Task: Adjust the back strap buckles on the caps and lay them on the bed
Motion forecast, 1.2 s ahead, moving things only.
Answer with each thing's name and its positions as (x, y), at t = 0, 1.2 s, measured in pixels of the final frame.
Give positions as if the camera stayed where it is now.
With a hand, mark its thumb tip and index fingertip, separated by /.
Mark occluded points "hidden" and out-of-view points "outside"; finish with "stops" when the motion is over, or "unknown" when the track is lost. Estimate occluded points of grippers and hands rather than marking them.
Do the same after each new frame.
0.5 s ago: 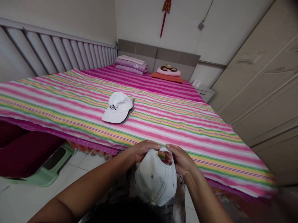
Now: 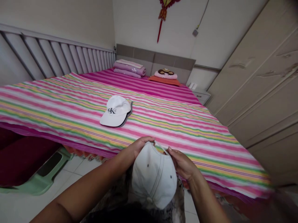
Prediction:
pale cap with polo logo: (154, 176) (165, 176)
right hand: (168, 148)/(165, 152) (174, 137)/(170, 143)

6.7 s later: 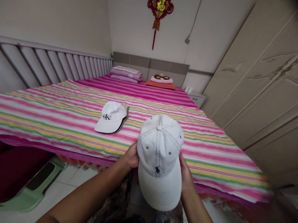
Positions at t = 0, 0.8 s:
right hand: (182, 151)/(170, 150) (183, 160)/(173, 157)

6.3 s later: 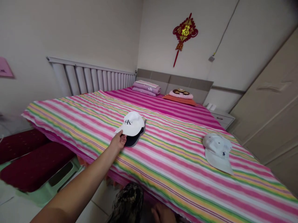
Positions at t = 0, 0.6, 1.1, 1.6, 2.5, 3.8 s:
white cap with CK logo: (131, 124) (162, 137) (170, 180) (171, 190) (176, 206) outside
left hand: (122, 131)/(124, 132) (146, 163)/(146, 160) (149, 192)/(154, 185) (149, 180)/(154, 176) (156, 174)/(160, 175) (170, 188)/(169, 191)
right hand: (154, 207)/(154, 213) (172, 157)/(167, 151) (189, 180)/(182, 175) (187, 190)/(182, 188) (189, 204)/(187, 195) (178, 185)/(179, 193)

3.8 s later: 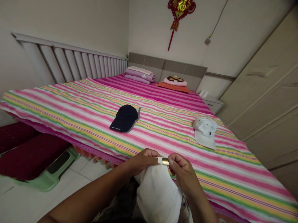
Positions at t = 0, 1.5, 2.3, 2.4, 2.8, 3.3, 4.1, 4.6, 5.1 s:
white cap with CK logo: (158, 193) (152, 198) (151, 193) (152, 192) (150, 194) (155, 195) (158, 198) (161, 199) (152, 202)
left hand: (162, 161)/(161, 164) (162, 165)/(166, 169) (155, 155)/(155, 155) (156, 154)/(154, 154) (164, 157)/(158, 158) (164, 161)/(163, 159) (167, 163)/(166, 161) (166, 166)/(168, 161) (160, 154)/(160, 154)
right hand: (169, 159)/(169, 165) (169, 176)/(170, 182) (190, 154)/(188, 157) (193, 154)/(191, 157) (173, 160)/(175, 162) (163, 164)/(167, 159) (173, 162)/(171, 170) (169, 160)/(170, 171) (172, 158)/(170, 162)

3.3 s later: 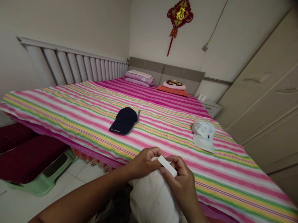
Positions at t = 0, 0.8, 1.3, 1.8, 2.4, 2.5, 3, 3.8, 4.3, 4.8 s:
white cap with CK logo: (154, 197) (157, 200) (160, 202) (151, 205) (148, 203) (147, 204) (146, 204) (146, 206) (147, 208) (145, 209)
left hand: (164, 163)/(162, 161) (166, 165)/(165, 164) (165, 168)/(167, 163) (159, 156)/(160, 156) (158, 162)/(161, 158) (157, 164)/(160, 157) (156, 167)/(159, 160) (157, 172)/(161, 163) (156, 168)/(158, 161) (155, 165)/(156, 160)
right hand: (162, 166)/(166, 161) (172, 164)/(170, 172) (168, 162)/(169, 174) (171, 160)/(169, 164) (159, 163)/(159, 161) (159, 164)/(159, 163) (159, 165)/(160, 166) (161, 168)/(159, 165) (163, 164)/(161, 164) (167, 164)/(170, 174)

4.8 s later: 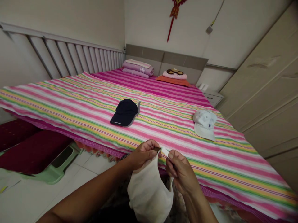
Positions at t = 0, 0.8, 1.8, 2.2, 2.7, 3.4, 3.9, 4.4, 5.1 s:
white cap with CK logo: (149, 192) (151, 190) (152, 188) (152, 189) (153, 190) (153, 189) (154, 189) (153, 188) (154, 191)
left hand: (157, 153)/(158, 149) (159, 156)/(158, 149) (159, 159)/(159, 151) (159, 160)/(159, 152) (159, 162)/(159, 153) (158, 162)/(159, 154) (159, 162)/(159, 154) (160, 165)/(160, 156) (158, 163)/(159, 151)
right hand: (169, 152)/(172, 161) (167, 153)/(171, 160) (164, 155)/(168, 163) (164, 156)/(166, 163) (164, 156)/(166, 163) (163, 156)/(165, 163) (162, 156)/(165, 164) (163, 157)/(166, 165) (157, 165)/(162, 170)

